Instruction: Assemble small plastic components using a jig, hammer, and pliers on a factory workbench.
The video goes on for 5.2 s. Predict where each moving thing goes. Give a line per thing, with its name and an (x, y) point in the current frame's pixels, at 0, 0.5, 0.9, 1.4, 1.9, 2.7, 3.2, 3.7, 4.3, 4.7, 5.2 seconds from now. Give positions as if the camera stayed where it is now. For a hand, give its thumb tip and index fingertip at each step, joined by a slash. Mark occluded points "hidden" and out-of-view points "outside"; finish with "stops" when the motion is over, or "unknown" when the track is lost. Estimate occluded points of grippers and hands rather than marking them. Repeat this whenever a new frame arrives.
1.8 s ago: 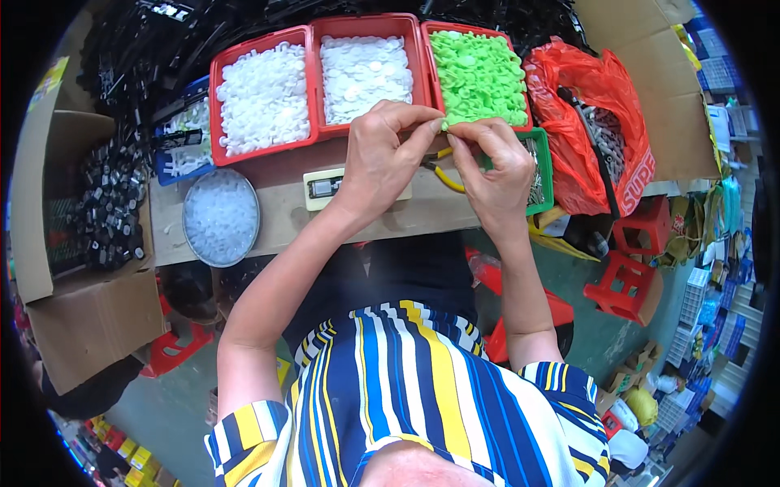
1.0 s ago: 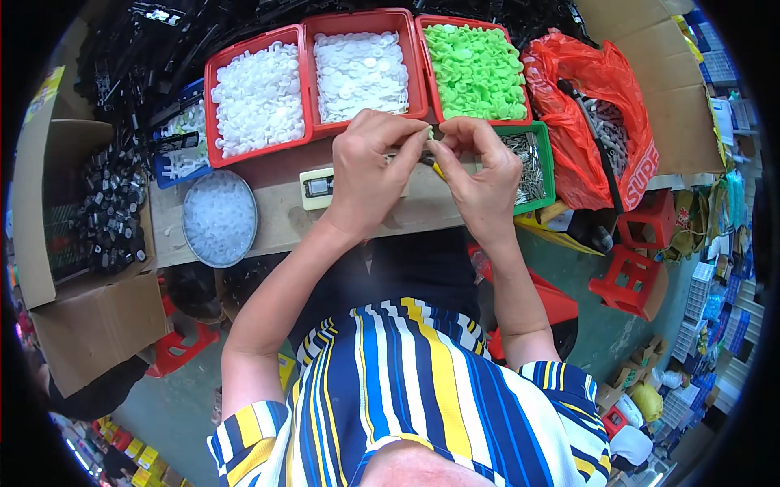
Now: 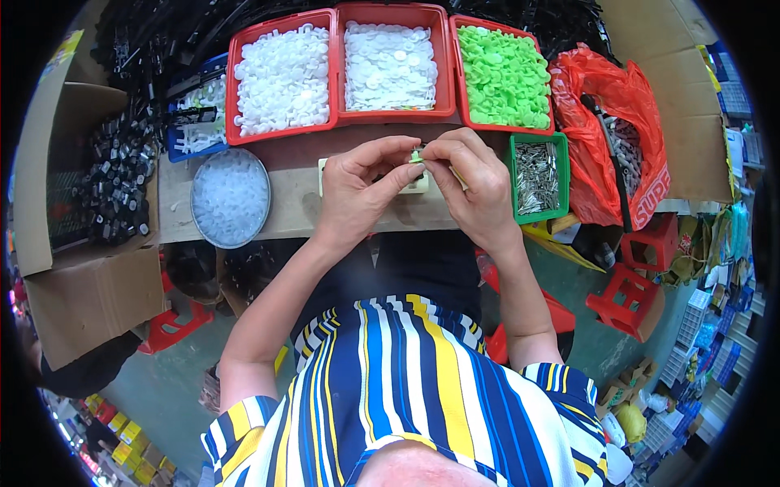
small green gear: (416, 157) (374, 175) (372, 175) (376, 170) (371, 173) (371, 173) (371, 173) (371, 173) (371, 173) (371, 173) hidden
small white plastic plunger: hidden hidden hidden hidden hidden hidden hidden (188, 101) (235, 146) (270, 178) (311, 183)
grey plastic cylinder: hidden hidden hidden hidden hidden hidden hidden hidden (585, 104) (438, 140) (345, 178)
left hand: (417, 170)/(415, 138) (361, 198)/(364, 175) (362, 201)/(375, 180) (363, 204)/(375, 178) (364, 199)/(371, 179) (229, 143)/(224, 137) (224, 74)/(221, 67) (183, 109)/(188, 99) (253, 176)/(253, 167) (257, 189)/(253, 176) (297, 190)/(296, 176)
right hand: (428, 163)/(431, 154) (393, 179)/(394, 175) (390, 174)/(390, 169) (394, 175)/(388, 161) (444, 158)/(435, 142) (608, 109)/(615, 113) (626, 110)/(625, 109) (619, 106)/(617, 100) (590, 102)/(589, 92) (455, 144)/(455, 126) (363, 184)/(358, 166)

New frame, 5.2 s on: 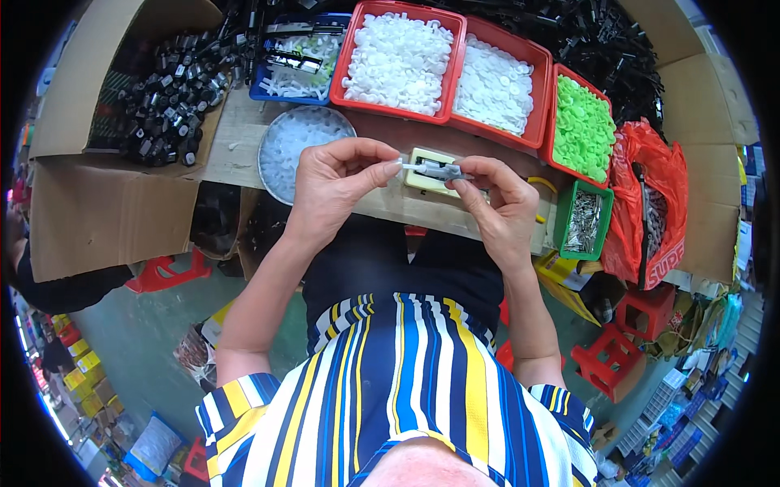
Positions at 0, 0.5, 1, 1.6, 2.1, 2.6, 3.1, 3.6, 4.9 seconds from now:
small white plastic plunger: (411, 167) (439, 185) (446, 175) (461, 174) (465, 175) (470, 175) (474, 176) (461, 175) hidden
grey plastic cylinder: (446, 173) (464, 187) (473, 179) (485, 181) (481, 183) (482, 184) (493, 185) stops
left hand: (396, 169)/(396, 155) (434, 180)/(433, 168) (435, 185)/(437, 166) (453, 182)/(461, 164) (457, 183)/(464, 175) (455, 184)/(463, 175) (461, 185)/(465, 173) (451, 181)/(457, 165) (482, 142)/(478, 114)
right hand: (456, 184)/(456, 167) (479, 192)/(481, 180) (491, 188)/(491, 176) (498, 191)/(499, 180) (492, 203)/(490, 188) (493, 221)/(485, 197) (569, 71)/(570, 62) (582, 63)/(583, 52) (560, 90)/(554, 90)

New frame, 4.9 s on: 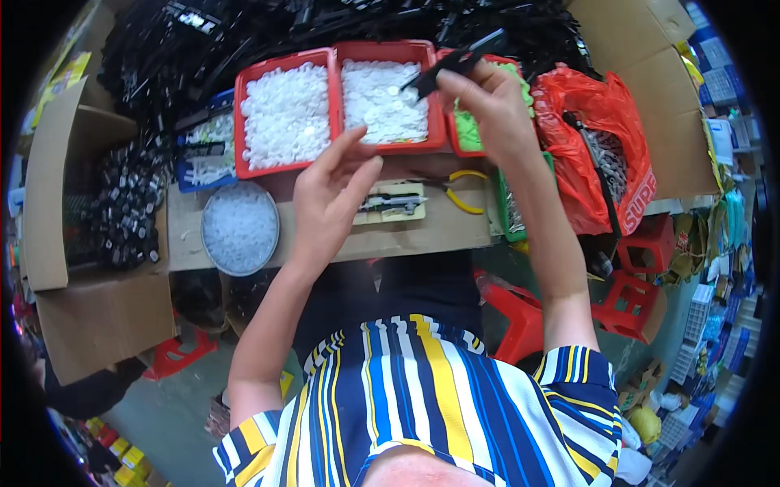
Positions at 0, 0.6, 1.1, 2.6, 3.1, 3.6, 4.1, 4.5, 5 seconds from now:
black gearbox housing cover: (448, 67) (381, 196) (363, 203) (376, 205) stops
small black-handled hammer: (600, 170) (600, 170) (600, 170) (470, 213) (458, 222) (454, 222) (459, 216) (411, 214) (411, 212)
left hand: (374, 166)/(368, 139) (368, 190)/(372, 188) (327, 182)/(319, 171) (384, 232)/(375, 187) (387, 231)/(375, 187) (387, 233)/(377, 187) (392, 236)/(378, 187) (406, 249)/(392, 211) (398, 253)/(385, 214)
right hand: (440, 79)/(438, 81) (411, 204)/(410, 173) (381, 215)/(381, 190) (470, 217)/(476, 203) (454, 231)/(456, 207) (454, 227)/(456, 200) (453, 219)/(453, 193) (408, 219)/(396, 184) (404, 213)/(397, 186)

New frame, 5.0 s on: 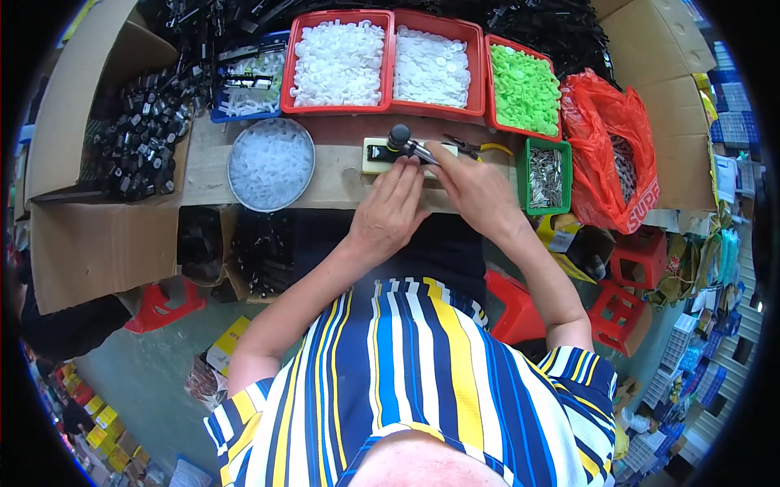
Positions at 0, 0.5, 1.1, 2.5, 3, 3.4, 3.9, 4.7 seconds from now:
black gearbox housing base with motor: hidden hidden hidden (375, 151) (377, 153) (384, 170) (402, 183) (369, 195)
black gearbox housing cover: (406, 155) (406, 155) (406, 155) (380, 148) (383, 152) (390, 170) (407, 180) (374, 193)
small black-handled hammer: (446, 169) (465, 184) (514, 187) (563, 140) stops
yellow-handled pliers: (479, 151) (479, 151) (479, 151) (473, 152) (479, 159) (473, 168) (454, 191) (435, 195)
left hand: (420, 213)/(415, 172) (391, 192)/(391, 159) (411, 182)/(414, 156) (393, 166)/(386, 140) (396, 169)/(389, 143) (393, 188)/(397, 163) (412, 187)/(397, 198) (370, 196)/(376, 213)
right hand: (437, 171)/(434, 145) (448, 184)/(448, 158) (491, 188)/(499, 165) (479, 168)/(481, 156) (483, 172)/(486, 169) (485, 185)/(470, 172) (461, 198)/(459, 194) (453, 215)/(440, 200)

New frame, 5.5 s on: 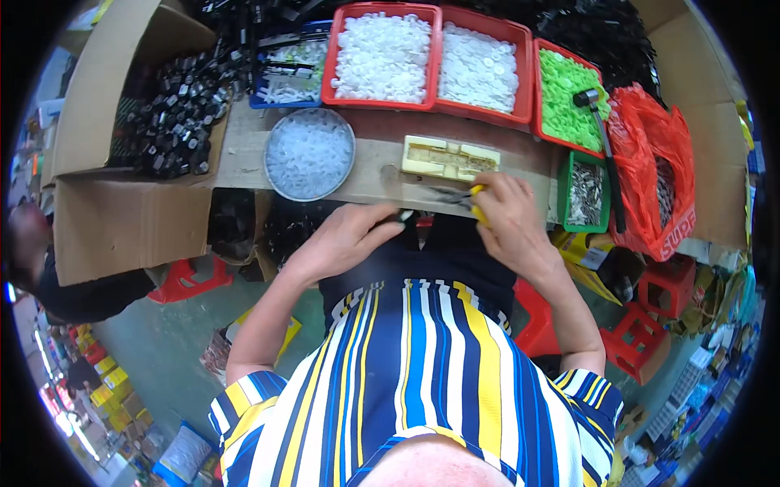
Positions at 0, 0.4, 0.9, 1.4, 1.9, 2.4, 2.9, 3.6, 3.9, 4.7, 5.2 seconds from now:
yellow-handled pliers: (473, 201) (519, 162) stops
black gearbox housing half: hidden (252, 59) (246, 59) (415, 119) (449, 142) (449, 149) (451, 159) (436, 156) stops
small silver motor: hidden hidden hidden hidden hidden hidden hidden (229, 119) (275, 123) (418, 149) (421, 152)
left hand: (392, 233)/(386, 222) (289, 167)/(278, 174) (246, 80)/(235, 82) (376, 148)/(389, 150) (205, 98)/(169, 99) (193, 106)/(170, 103) (233, 110)/(231, 101) (237, 123)/(230, 110) (266, 125)/(272, 105) (415, 148)/(409, 141) (419, 147)/(417, 144)
right hand: (486, 218)/(480, 201) (527, 181)/(528, 158) (519, 182)/(526, 157) (425, 149)/(427, 133) (469, 165)/(468, 153) (470, 169)/(467, 159) (479, 180)/(471, 166) (461, 163)/(455, 149) (430, 161)/(423, 139) (429, 162)/(429, 142) (430, 164)/(430, 143)

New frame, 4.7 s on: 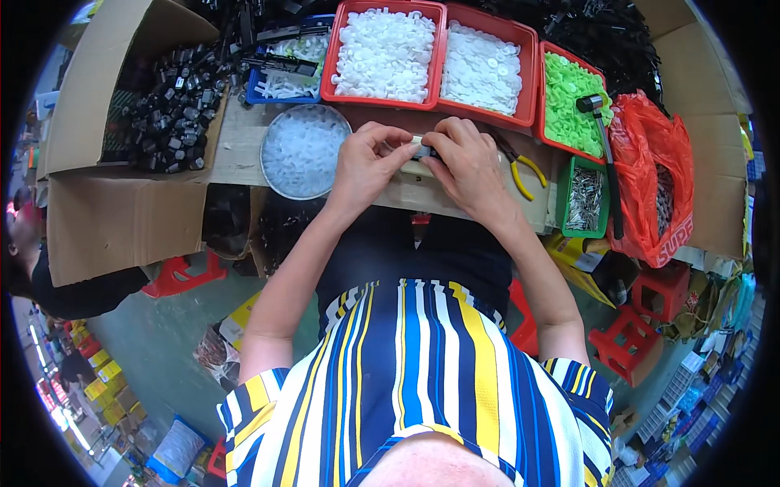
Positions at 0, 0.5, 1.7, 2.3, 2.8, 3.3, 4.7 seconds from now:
black gearbox housing half: (430, 153) (432, 155) (450, 160) stops
small white gear: hidden hidden hidden hidden (471, 152) (470, 165) (434, 157)
thin metal pin: hidden hidden hidden hidden (502, 161) (484, 164) (439, 155)
left hand: (415, 148)/(409, 140) (419, 147)/(417, 143) (411, 90)/(411, 82) (412, 92)/(413, 86) (465, 153)/(463, 152) (464, 167)/(463, 166) (423, 184)/(435, 162)
right hand: (429, 162)/(430, 142) (430, 164)/(430, 143) (577, 190)/(579, 185) (580, 184)/(584, 182) (514, 160)/(509, 155) (490, 163)/(491, 160) (448, 159)/(452, 151)

